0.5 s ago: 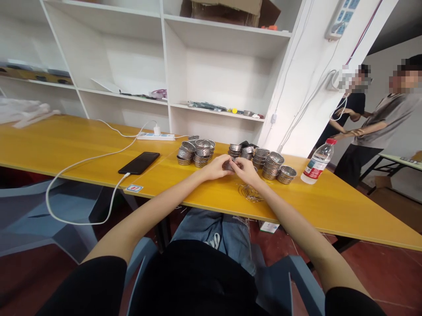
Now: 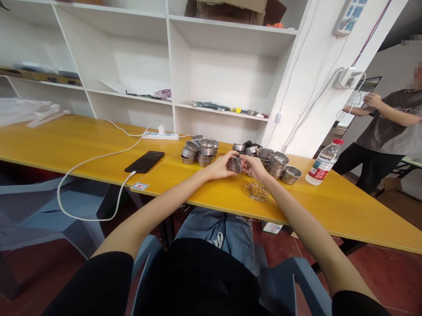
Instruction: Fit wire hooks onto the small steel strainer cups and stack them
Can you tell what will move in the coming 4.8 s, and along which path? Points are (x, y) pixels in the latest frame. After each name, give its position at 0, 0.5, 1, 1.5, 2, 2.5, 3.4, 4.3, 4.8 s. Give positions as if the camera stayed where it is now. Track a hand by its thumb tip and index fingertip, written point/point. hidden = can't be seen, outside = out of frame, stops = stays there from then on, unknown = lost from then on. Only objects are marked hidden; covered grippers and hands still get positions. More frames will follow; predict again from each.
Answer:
left hand: (237, 176)/(240, 155) (236, 178)/(241, 155) (236, 177)/(241, 155) (238, 177)/(237, 160) (238, 177)/(236, 162) (238, 176)/(237, 165) (236, 176)/(234, 163) (238, 178)/(237, 163) (239, 176)/(238, 161)
right hand: (240, 155)/(244, 164) (239, 157)/(245, 165) (238, 158)/(242, 167) (237, 161)/(243, 167) (236, 164)/(242, 169) (236, 164)/(243, 171) (239, 165)/(238, 165) (238, 167)/(234, 168) (241, 171)/(238, 174)

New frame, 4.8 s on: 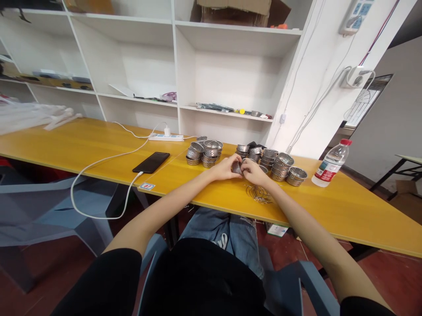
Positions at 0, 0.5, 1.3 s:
left hand: (243, 178)/(242, 163) (240, 175)/(240, 162) (241, 175)/(240, 176)
right hand: (245, 172)/(242, 175) (244, 171)/(240, 172) (251, 160)/(248, 160)

